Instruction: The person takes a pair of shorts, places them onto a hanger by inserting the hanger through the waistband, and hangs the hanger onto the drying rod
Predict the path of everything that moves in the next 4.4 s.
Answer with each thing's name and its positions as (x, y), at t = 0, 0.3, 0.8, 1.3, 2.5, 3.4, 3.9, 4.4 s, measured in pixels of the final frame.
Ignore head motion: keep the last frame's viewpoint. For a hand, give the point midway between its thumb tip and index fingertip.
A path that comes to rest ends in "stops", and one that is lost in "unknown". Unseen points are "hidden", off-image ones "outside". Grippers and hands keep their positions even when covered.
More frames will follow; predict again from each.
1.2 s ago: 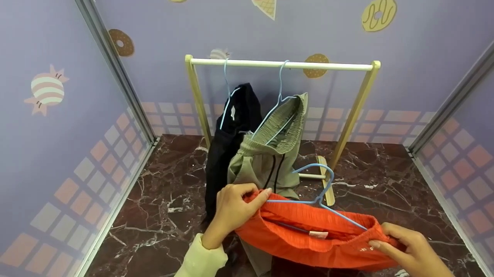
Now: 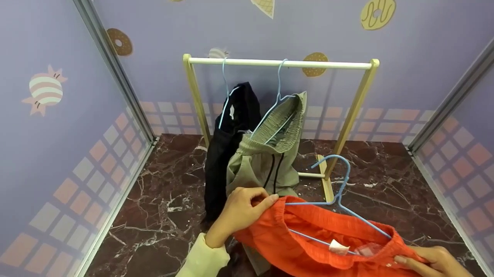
orange shorts: (328, 248) (335, 245) (349, 234) (354, 218) (337, 176) (333, 150) (328, 151) (326, 156)
blue wire hanger: (337, 202) (351, 197) (368, 182) (381, 167) (367, 125) (352, 97) (338, 96) (334, 103)
left hand: (271, 198) (271, 192) (268, 181) (270, 185) (271, 189) (272, 194) stops
right hand: (392, 253) (404, 252) (419, 240) (421, 228) (380, 191) (361, 158) (351, 152) (347, 157)

